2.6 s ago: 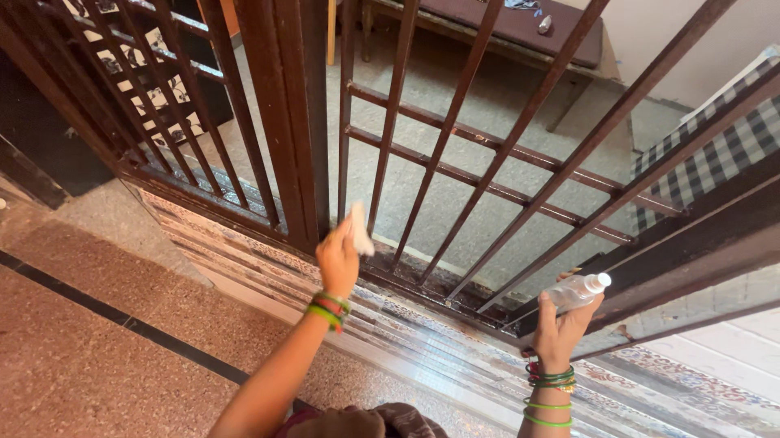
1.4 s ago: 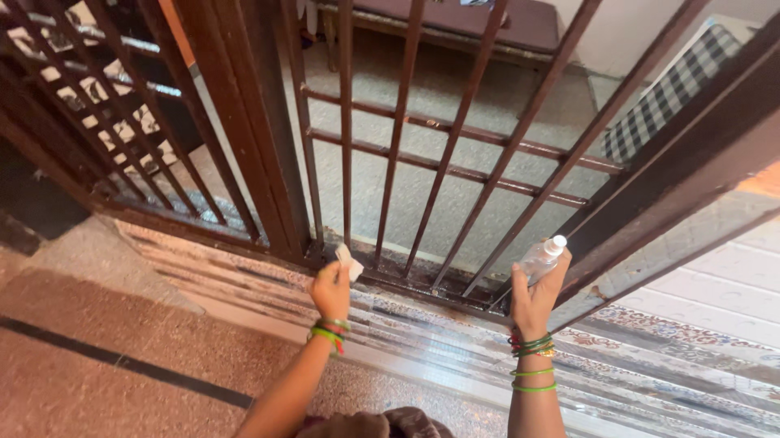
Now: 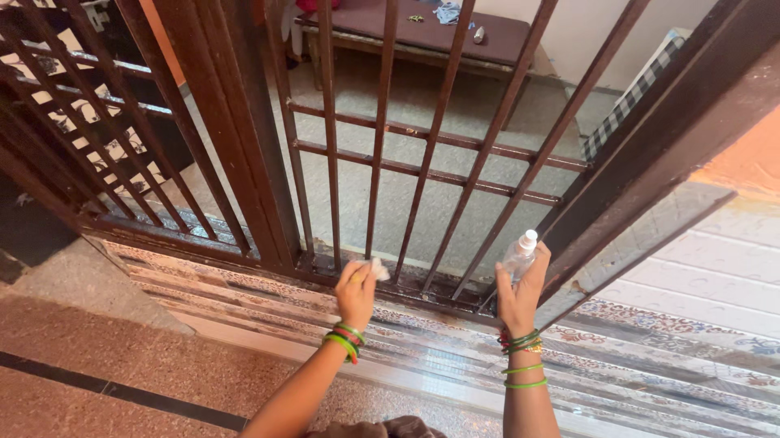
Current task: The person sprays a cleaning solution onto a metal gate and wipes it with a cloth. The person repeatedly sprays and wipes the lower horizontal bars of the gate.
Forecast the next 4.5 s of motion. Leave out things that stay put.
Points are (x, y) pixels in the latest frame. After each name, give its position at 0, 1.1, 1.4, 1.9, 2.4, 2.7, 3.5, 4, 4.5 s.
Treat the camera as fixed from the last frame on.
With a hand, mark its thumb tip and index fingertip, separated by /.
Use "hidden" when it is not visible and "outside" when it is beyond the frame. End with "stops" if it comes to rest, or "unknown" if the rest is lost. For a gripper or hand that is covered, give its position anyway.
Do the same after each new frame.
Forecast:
white wiping cloth: (378, 270) (403, 262) (393, 278) (471, 210) (453, 253) (432, 287) (515, 223) (478, 276) (438, 318)
small clear spray bottle: (519, 255) (520, 257) (516, 256) (518, 256) (519, 257) (518, 258) (532, 266) stops
left hand: (372, 270)/(371, 262) (404, 269)/(394, 268) (400, 287)/(394, 280) (460, 218)/(464, 208) (448, 259)/(449, 254) (426, 290)/(430, 287) (510, 228)/(506, 226) (478, 279)/(473, 278) (424, 325)/(421, 320)
right hand: (499, 266)/(528, 240) (500, 268)/(528, 243) (498, 267)/(522, 246) (499, 267)/(525, 243) (499, 268)/(525, 246) (499, 269)/(524, 248) (515, 284)/(528, 253) stops

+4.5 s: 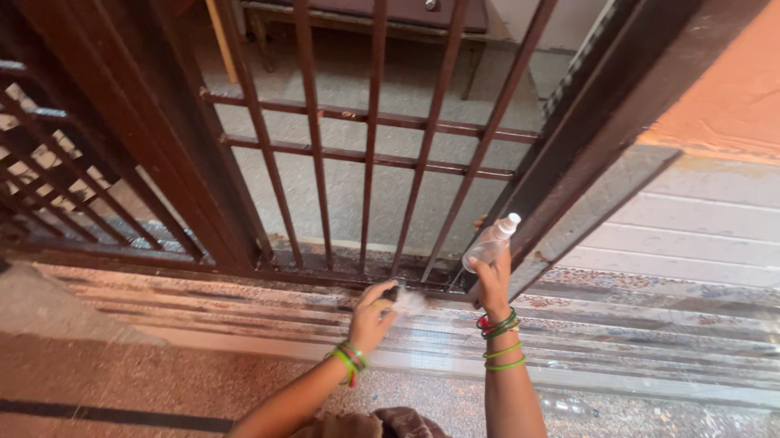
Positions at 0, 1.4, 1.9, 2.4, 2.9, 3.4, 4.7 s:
white wiping cloth: (407, 302) (270, 283) (271, 265) (280, 248) (281, 246) (283, 248) (321, 259)
left hand: (394, 310)/(391, 306) (265, 291)/(267, 280) (272, 281)/(266, 267) (299, 286)/(288, 249) (307, 280)/(292, 250) (305, 282)/(290, 248) (328, 302)/(324, 259)
right hand: (475, 262)/(491, 224) (470, 261)/(487, 224) (468, 258)/(488, 219) (469, 257)/(490, 216) (463, 252)/(488, 220) (457, 249)/(482, 220) (457, 243)/(480, 232)

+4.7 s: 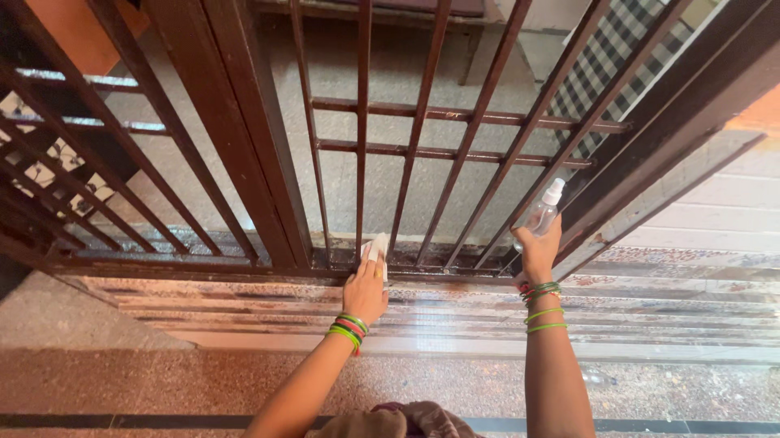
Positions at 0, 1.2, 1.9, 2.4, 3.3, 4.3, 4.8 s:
white wiping cloth: (375, 252) (378, 271) (397, 263) (399, 260) (420, 285) (433, 266) (459, 270)
left hand: (386, 294)/(379, 252) (393, 315)/(387, 275) (411, 308)/(404, 264) (410, 302)/(405, 261) (428, 329)/(425, 288) (437, 302)/(436, 262) (460, 312)/(464, 270)

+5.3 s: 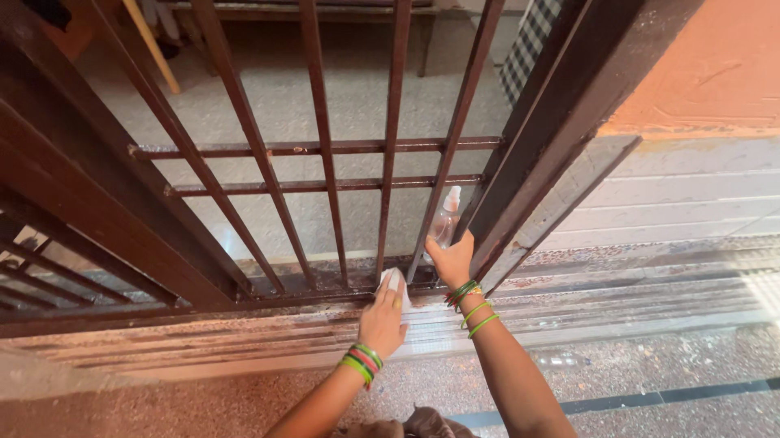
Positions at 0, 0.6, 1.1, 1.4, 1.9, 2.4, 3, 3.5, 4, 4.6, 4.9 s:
white wiping cloth: (392, 286) (423, 283) (427, 279) (421, 299) (321, 296) (397, 271) (298, 279) (305, 296) (325, 333) (357, 362) (359, 383)
left hand: (405, 327)/(399, 279) (426, 319)/(424, 292) (430, 313)/(430, 281) (423, 327)/(421, 296) (368, 308)/(347, 288) (427, 319)/(419, 286) (333, 318)/(326, 290) (324, 321)/(324, 303) (318, 325)/(324, 312) (342, 349)/(344, 336) (348, 375)/(351, 364)

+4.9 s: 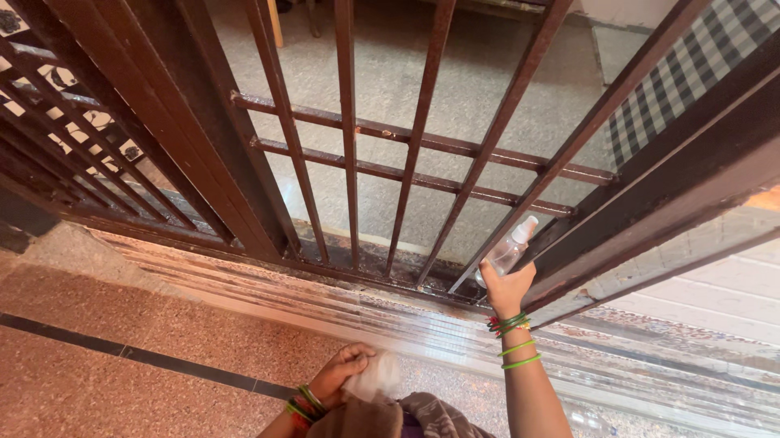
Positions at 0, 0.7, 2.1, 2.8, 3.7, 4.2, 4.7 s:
white wiping cloth: (374, 376) (371, 326) (444, 283) (325, 247) (392, 274) (408, 295) (305, 267)
left hand: (366, 365)/(371, 355) (360, 327)/(369, 311) (467, 345)/(464, 300) (372, 282)/(345, 253) (428, 312)/(405, 284) (448, 337)/(429, 297) (347, 280)/(323, 261)
right hand: (484, 260)/(502, 245) (482, 260)/(501, 246) (477, 260)/(502, 246) (480, 261)/(501, 249) (477, 260)/(503, 241) (479, 259)/(498, 247) (489, 256)/(521, 240)

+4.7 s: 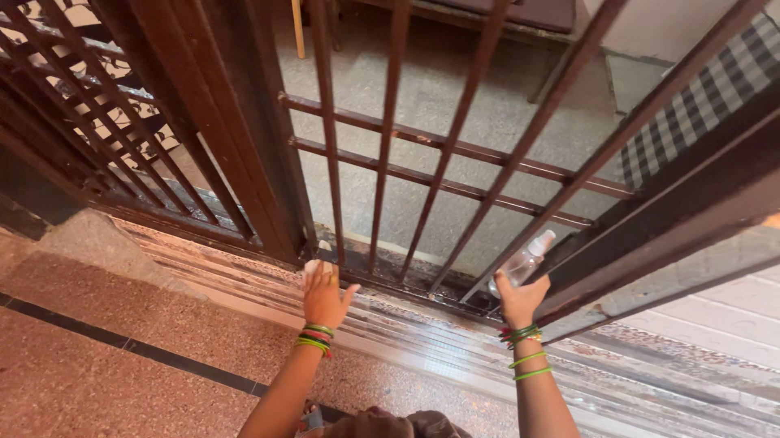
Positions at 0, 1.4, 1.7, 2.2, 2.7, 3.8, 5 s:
white wiping cloth: (316, 270) (323, 244) (320, 260) (350, 256) (344, 274) (380, 271) (409, 282)
left hand: (356, 286)/(333, 266) (355, 276)/(332, 241) (353, 294)/(330, 259) (375, 292)/(360, 254) (365, 310)/(358, 274) (397, 308)/(392, 271) (422, 317)/(421, 280)
right hand: (498, 270)/(530, 257) (499, 270)/(525, 262) (497, 269)/(518, 259) (496, 268)/(516, 259) (495, 267)/(513, 257) (496, 269)/(515, 258) (490, 269)/(509, 260)

